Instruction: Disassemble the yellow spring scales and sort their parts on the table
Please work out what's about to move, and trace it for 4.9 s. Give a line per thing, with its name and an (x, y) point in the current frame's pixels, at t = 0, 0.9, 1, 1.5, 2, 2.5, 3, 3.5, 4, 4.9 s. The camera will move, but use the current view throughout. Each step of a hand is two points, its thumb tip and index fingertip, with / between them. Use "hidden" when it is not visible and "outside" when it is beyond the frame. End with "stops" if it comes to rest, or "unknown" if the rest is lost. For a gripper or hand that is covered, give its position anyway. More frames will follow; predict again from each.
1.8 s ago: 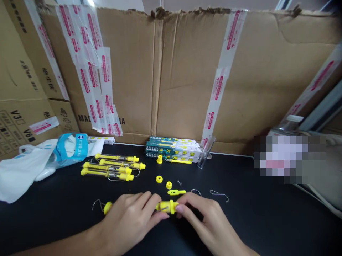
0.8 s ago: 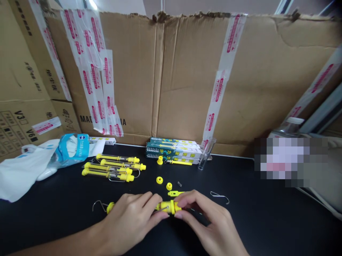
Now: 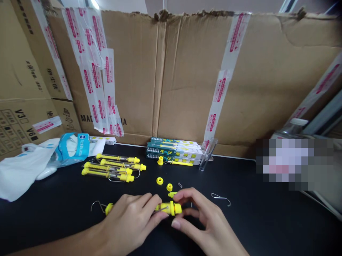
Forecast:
small yellow adjusting nut: (178, 208) (179, 212) (178, 211) (180, 211) (179, 208) (187, 189) (180, 183) (180, 188) (180, 189) (170, 179)
right hand: (174, 217)/(174, 203) (172, 229)/(178, 215) (177, 219)/(181, 218) (173, 225)/(178, 215) (174, 214)/(174, 208) (187, 194)/(188, 196) (185, 186)/(176, 179) (199, 184)/(181, 179) (185, 186)/(183, 190) (183, 192)/(172, 185)

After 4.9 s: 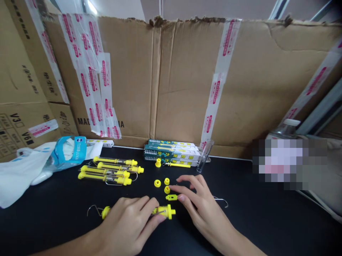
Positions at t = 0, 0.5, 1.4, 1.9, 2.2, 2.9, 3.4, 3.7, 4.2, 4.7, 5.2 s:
yellow spring scale with clear tube: (138, 213) (138, 213) (144, 206) (144, 212) (137, 207) (139, 216) (139, 214) (139, 205) (136, 212) (137, 217) (137, 217)
metal wire handle loop: (161, 211) (160, 212) (165, 213) (174, 211) (173, 205) (182, 211) (182, 211) (181, 207) (181, 213) (180, 218) (180, 218)
yellow flanged end cap: (167, 211) (167, 211) (171, 202) (175, 205) (167, 196) (172, 209) (172, 210) (171, 204) (170, 208) (171, 214) (172, 214)
left hand: (160, 214)/(156, 217) (161, 214)/(156, 218) (158, 208)/(166, 198) (161, 213)/(167, 198) (160, 207)/(160, 192) (162, 214)/(162, 195) (162, 215)/(162, 198) (161, 208)/(161, 194) (152, 208)/(162, 206) (153, 215)/(165, 210) (149, 216)/(165, 207)
right hand: (180, 194)/(169, 187) (177, 197)/(166, 180) (170, 208)/(170, 195) (165, 216)/(170, 224) (175, 208)/(172, 223) (177, 213)/(186, 230) (177, 219)/(185, 229) (179, 208)/(178, 191) (174, 215)/(168, 194) (176, 219)/(169, 202) (174, 222)/(179, 219)

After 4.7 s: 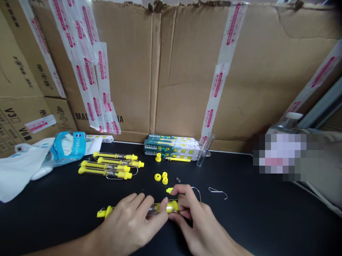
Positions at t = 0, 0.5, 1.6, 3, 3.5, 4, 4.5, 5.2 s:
left hand: (154, 208)/(166, 202) (150, 208)/(166, 199) (152, 207)/(159, 197) (145, 205)/(152, 211) (145, 204)/(152, 209) (145, 201)/(155, 195) (147, 203)/(158, 196) (150, 205)/(155, 205)
right hand: (176, 211)/(170, 195) (174, 213)/(180, 211) (180, 210)/(172, 190) (172, 212)/(182, 212) (170, 211)/(182, 208) (170, 206)/(179, 205) (171, 209)/(190, 224) (166, 215)/(197, 224)

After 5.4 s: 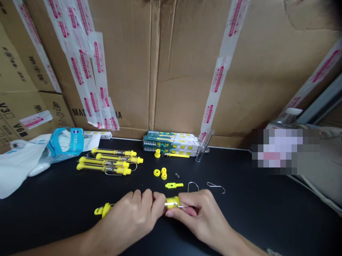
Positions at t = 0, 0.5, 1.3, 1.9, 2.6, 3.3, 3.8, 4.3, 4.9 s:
yellow spring scale with clear tube: (137, 207) (139, 205) (135, 200) (136, 204) (133, 198) (134, 197) (138, 200) (135, 198) (135, 197)
metal wire handle loop: (183, 206) (184, 203) (181, 187) (182, 195) (202, 184) (201, 189) (198, 187) stops
yellow flanged end cap: (173, 203) (174, 201) (170, 194) (172, 198) (165, 189) (166, 189) (171, 196) (182, 184) (186, 181)
left hand: (150, 200)/(154, 199) (155, 202)/(152, 206) (157, 196)/(155, 188) (151, 197)/(158, 191) (157, 193)/(150, 195) (155, 192)/(151, 193) (160, 198)/(158, 193) (156, 193)/(150, 195) (158, 195)/(152, 197)
right hand: (165, 210)/(198, 217) (164, 209)/(199, 212) (178, 181)/(176, 197) (185, 186)/(181, 186) (199, 175)/(194, 173) (198, 178)/(193, 183) (169, 202)/(165, 194) (181, 189)/(180, 180) (189, 177)/(180, 169)

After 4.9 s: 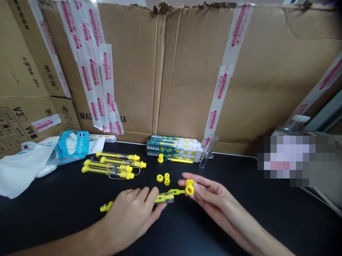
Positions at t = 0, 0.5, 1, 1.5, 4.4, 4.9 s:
yellow flanged end cap: (190, 188) (193, 180) (192, 180) (194, 178) (190, 176) (190, 176)
short wide metal spring: hidden hidden hidden hidden (205, 212) (182, 179)
right hand: (193, 184)/(184, 175) (193, 179)/(185, 174) (194, 179)/(187, 174) (193, 175)/(190, 173) (208, 221)/(197, 220) (187, 180)/(181, 178)

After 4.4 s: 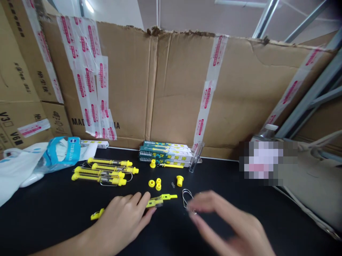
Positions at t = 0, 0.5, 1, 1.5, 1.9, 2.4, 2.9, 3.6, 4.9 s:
short wide metal spring: (191, 212) (173, 184) (173, 190) stops
right hand: (194, 221)/(184, 220) (178, 184)/(172, 182) (177, 190)/(169, 186) (179, 185)/(173, 181) (180, 184)/(174, 184) (178, 185)/(172, 183) (182, 185)/(176, 181) (181, 189)/(177, 188) (181, 184)/(175, 183)

